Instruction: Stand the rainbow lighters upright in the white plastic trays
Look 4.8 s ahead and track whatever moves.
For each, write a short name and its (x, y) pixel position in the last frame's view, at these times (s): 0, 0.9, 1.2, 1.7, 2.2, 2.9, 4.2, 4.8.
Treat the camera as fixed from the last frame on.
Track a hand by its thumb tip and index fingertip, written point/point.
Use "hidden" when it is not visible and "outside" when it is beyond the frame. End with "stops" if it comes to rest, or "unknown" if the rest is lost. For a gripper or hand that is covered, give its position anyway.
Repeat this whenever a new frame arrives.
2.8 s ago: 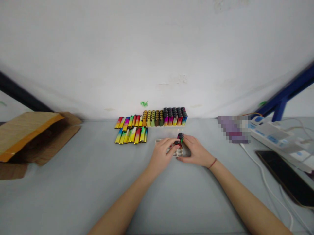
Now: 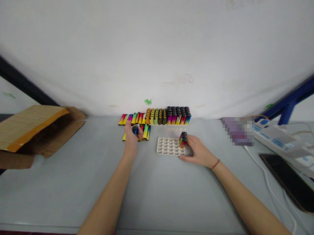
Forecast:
blue and yellow rainbow lighter: (135, 131) (146, 134) (146, 135) (145, 134) (171, 143) (178, 146) (183, 147) (183, 145)
left hand: (128, 118)/(138, 132) (144, 127)/(148, 134) (142, 126)/(147, 135) (143, 125)/(147, 133) (175, 144)/(177, 141) (180, 149)/(181, 144) (177, 149)/(186, 142) (125, 130)/(123, 130)

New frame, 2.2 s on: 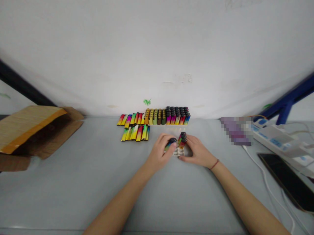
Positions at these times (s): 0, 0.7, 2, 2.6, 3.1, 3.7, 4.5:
blue and yellow rainbow lighter: (170, 144) (178, 146) (182, 148) (183, 145) stops
green and yellow rainbow lighter: (125, 134) (125, 134) (125, 134) (124, 134) (122, 133) (118, 124) (146, 127)
left hand: (174, 144)/(176, 142) (180, 150)/(180, 144) (176, 149)/(186, 143) (124, 130)/(122, 130) (125, 131)/(124, 133) (119, 128)/(119, 125) (154, 126)/(151, 127)

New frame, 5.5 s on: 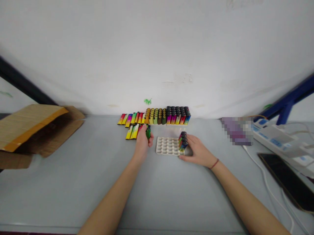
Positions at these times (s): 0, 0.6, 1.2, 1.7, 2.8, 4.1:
green and yellow rainbow lighter: (148, 133) (149, 135) (147, 134) (146, 134) (182, 151) (183, 149)
left hand: (146, 122)/(151, 135) (147, 125)/(151, 138) (145, 128)/(148, 137) (144, 128)/(148, 137) (184, 153)/(186, 149) (165, 139)/(168, 133)

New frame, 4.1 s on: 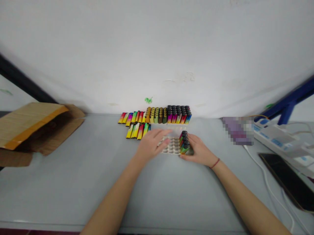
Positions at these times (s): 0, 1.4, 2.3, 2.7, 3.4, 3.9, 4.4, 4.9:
purple and yellow rainbow lighter: (130, 119) (129, 118) (133, 120) (140, 131) (149, 134) (146, 133) (146, 133) (170, 135)
left hand: (166, 138)/(169, 132) (130, 126)/(127, 122) (141, 120)/(137, 123) (133, 117)/(143, 132) (146, 123)/(149, 137) (143, 125)/(148, 136) (143, 124)/(149, 135) (171, 135)/(172, 134)

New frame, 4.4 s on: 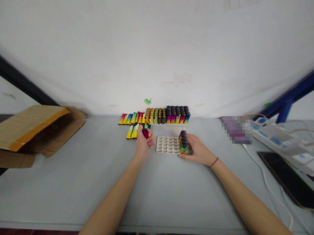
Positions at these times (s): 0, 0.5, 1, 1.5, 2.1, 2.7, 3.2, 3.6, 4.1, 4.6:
purple and yellow rainbow lighter: (146, 133) (169, 135) (174, 136) stops
gold and yellow rainbow lighter: (130, 132) (130, 132) (130, 132) (130, 132) (130, 132) (128, 130) (124, 129) (134, 131) (153, 135) hidden
left hand: (142, 125)/(149, 135) (171, 135)/(172, 134) (174, 137)/(176, 132) (173, 137)/(178, 132) (156, 129)/(157, 122) (128, 130)/(128, 128) (125, 131)/(124, 128) unknown

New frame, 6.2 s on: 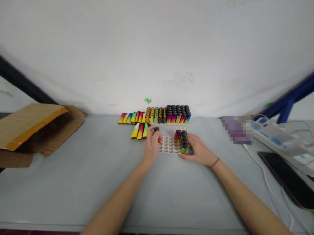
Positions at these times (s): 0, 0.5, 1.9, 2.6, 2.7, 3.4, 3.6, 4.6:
gold and yellow rainbow lighter: (157, 131) (171, 136) (177, 139) stops
gold and yellow rainbow lighter: (134, 131) (134, 131) (134, 131) (135, 129) (133, 129) (123, 121) (137, 129) (145, 133)
left hand: (157, 129)/(159, 130) (170, 137)/(173, 133) (173, 139)/(177, 132) (138, 128)/(136, 130) (135, 129)/(134, 129) (128, 122)/(126, 121) (134, 119)/(140, 128) (143, 129)/(146, 135)

